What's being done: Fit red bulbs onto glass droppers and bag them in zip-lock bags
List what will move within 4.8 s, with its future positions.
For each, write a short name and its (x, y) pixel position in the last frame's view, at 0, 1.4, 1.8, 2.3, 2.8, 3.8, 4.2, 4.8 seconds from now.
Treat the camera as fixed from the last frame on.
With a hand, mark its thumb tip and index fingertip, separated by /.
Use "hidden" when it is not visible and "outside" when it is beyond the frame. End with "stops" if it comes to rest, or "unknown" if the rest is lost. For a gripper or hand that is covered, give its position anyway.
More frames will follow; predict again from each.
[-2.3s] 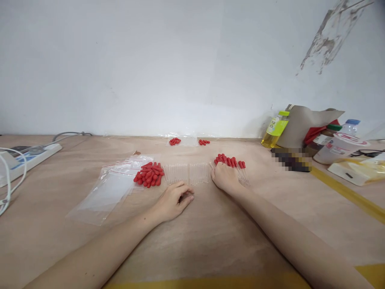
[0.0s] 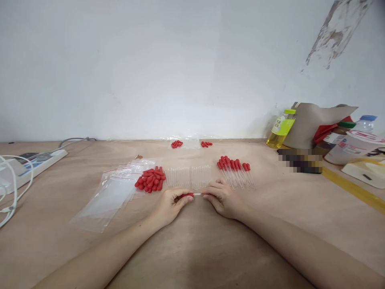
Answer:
glass dropper tube: (199, 194) (222, 169) (218, 177) stops
red rubber bulb: (189, 195) (217, 159) (213, 166) stops
glass dropper tube: hidden hidden hidden (208, 174) (208, 192) (207, 188) (204, 191) (202, 196)
red rubber bulb: hidden hidden hidden hidden hidden (178, 169) (190, 195) (191, 197)
left hand: (193, 197)/(196, 195) (191, 202)/(192, 203) (191, 202)/(193, 202) (191, 202)/(193, 203) (161, 165)/(160, 166) (178, 168)/(176, 164) (193, 198)/(188, 198) (194, 201)/(195, 192)
right hand: (206, 195)/(201, 196) (223, 168)/(227, 176) (217, 168)/(222, 178) (211, 171)/(214, 174) (216, 194)/(214, 195) (215, 192)/(213, 194) (214, 195)/(212, 196) (210, 201)/(207, 200)

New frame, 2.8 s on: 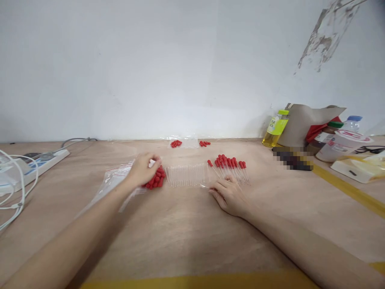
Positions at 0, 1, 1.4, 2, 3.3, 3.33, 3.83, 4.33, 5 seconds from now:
glass dropper tube: (206, 188) (205, 184) (202, 187) (201, 191) (198, 198) (198, 198) (223, 170) (216, 170) hidden
red rubber bulb: hidden (179, 166) (189, 189) (190, 192) (189, 199) (189, 199) (219, 161) (214, 163) (213, 163)
left hand: (162, 163)/(161, 164) (178, 165)/(176, 162) (192, 193)/(188, 193) (193, 196)/(194, 187) (195, 201)/(196, 201) (195, 201)/(196, 200) (182, 194)/(194, 190) (187, 197)/(194, 199) (186, 192)/(189, 193)
right hand: (213, 189)/(212, 190) (213, 188)/(211, 190) (211, 190)/(209, 191) (208, 195)/(205, 195) (202, 197)/(202, 202) (203, 197)/(203, 202) (220, 165)/(221, 165) (213, 167)/(217, 166) (212, 170)/(211, 172)

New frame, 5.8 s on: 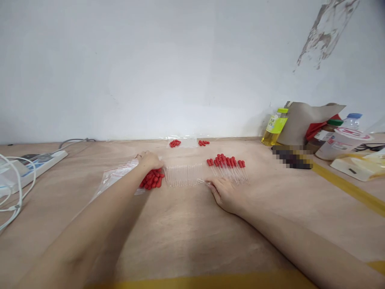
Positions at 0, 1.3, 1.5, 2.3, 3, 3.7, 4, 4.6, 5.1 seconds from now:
glass dropper tube: (204, 182) (194, 190) (195, 191) (196, 198) (199, 184) (217, 168) hidden hidden hidden
red rubber bulb: (158, 169) (184, 190) (185, 192) (186, 200) (189, 182) (213, 162) (212, 162) hidden hidden
glass dropper tube: hidden hidden hidden hidden hidden hidden hidden (202, 171) (209, 166)
left hand: (166, 165)/(160, 162) (184, 192)/(188, 191) (186, 193)/(190, 193) (192, 201)/(194, 203) (183, 191)/(186, 179) (185, 194)/(189, 193) (185, 194)/(189, 194) (165, 167)/(163, 169) (156, 168)/(155, 169)
right hand: (211, 186)/(205, 183) (204, 192)/(198, 191) (203, 193)/(197, 193) (202, 196)/(202, 201) (205, 186)/(202, 186) (217, 167)/(220, 174) (211, 167)/(215, 172) (206, 170)/(205, 166) (214, 171)/(209, 167)

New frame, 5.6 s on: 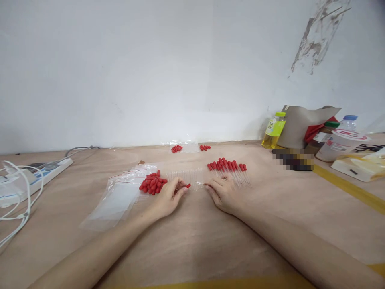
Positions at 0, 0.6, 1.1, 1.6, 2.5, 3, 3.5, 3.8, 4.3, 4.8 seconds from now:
glass dropper tube: (202, 184) (197, 194) (197, 196) (194, 196) (220, 171) hidden hidden hidden hidden hidden
red rubber bulb: (187, 186) (187, 193) (187, 198) (188, 196) (217, 163) hidden hidden hidden hidden hidden
glass dropper tube: hidden hidden hidden hidden hidden (202, 178) (204, 169) (208, 178) (209, 181) (201, 191)
red rubber bulb: hidden hidden hidden hidden hidden hidden (157, 180) (163, 180) (183, 182) (189, 194)
left hand: (185, 187)/(186, 185) (190, 194)/(192, 196) (192, 199)/(193, 201) (191, 199)/(194, 198) (184, 195)/(187, 195) (177, 184)/(178, 182) (162, 180)/(163, 182) (161, 180)/(164, 180) (179, 189)/(183, 187) (193, 197)/(192, 189)
right hand: (209, 187)/(204, 185) (204, 193)/(199, 194) (203, 195)/(201, 198) (197, 197)/(198, 203) (217, 169)/(220, 169) (201, 176)/(206, 176) (206, 172)/(209, 176) (213, 183)/(216, 185) (213, 186)/(214, 188) (208, 194)/(207, 195)

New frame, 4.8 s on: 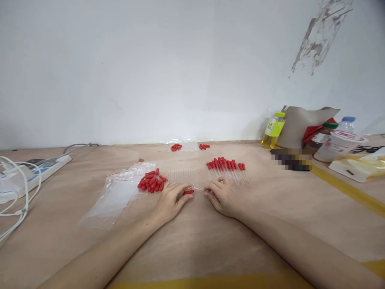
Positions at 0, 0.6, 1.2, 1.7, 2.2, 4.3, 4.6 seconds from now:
glass dropper tube: (200, 189) (198, 191) (197, 194) (198, 197) (197, 196) hidden hidden
left hand: (192, 196)/(191, 187) (190, 194)/(193, 190) (192, 198)/(194, 198) (193, 200)/(193, 200) (193, 199)/(195, 191) unknown
right hand: (207, 193)/(206, 193) (207, 193)/(205, 195) (209, 190)/(203, 193) (204, 195)/(205, 200) (202, 195)/(205, 198) (212, 181)/(212, 183) (211, 184)/(207, 180)

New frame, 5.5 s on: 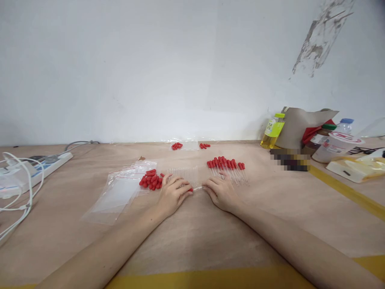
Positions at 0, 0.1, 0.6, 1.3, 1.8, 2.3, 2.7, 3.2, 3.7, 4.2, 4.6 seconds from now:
glass dropper tube: (198, 189) (198, 188) (196, 190) (196, 193) (207, 183) hidden hidden hidden hidden hidden hidden
red rubber bulb: (190, 190) (190, 190) (189, 190) (191, 193) (199, 178) (208, 164) stops
pile of red rubber bulbs: (152, 180) (152, 180) (152, 180) (152, 180) (152, 180) (152, 180) (150, 176) (168, 178) stops
left hand: (191, 192)/(194, 189) (191, 191)/(194, 188) (191, 191)/(193, 191) (192, 194)/(194, 193) (190, 193)/(190, 178) (192, 198)/(195, 182) (180, 186)/(174, 166) (183, 183)/(178, 172) (180, 181)/(180, 173) (178, 177)/(175, 165) (171, 172)/(167, 174)
right hand: (207, 187)/(204, 188) (207, 187)/(203, 187) (206, 189)/(200, 191) (201, 192)/(197, 195) (209, 181)/(211, 185) (208, 171)/(208, 171) (197, 179)/(199, 174) (203, 183)/(198, 177) (201, 181)/(202, 180) (203, 178)/(207, 181) (208, 175)/(210, 180)

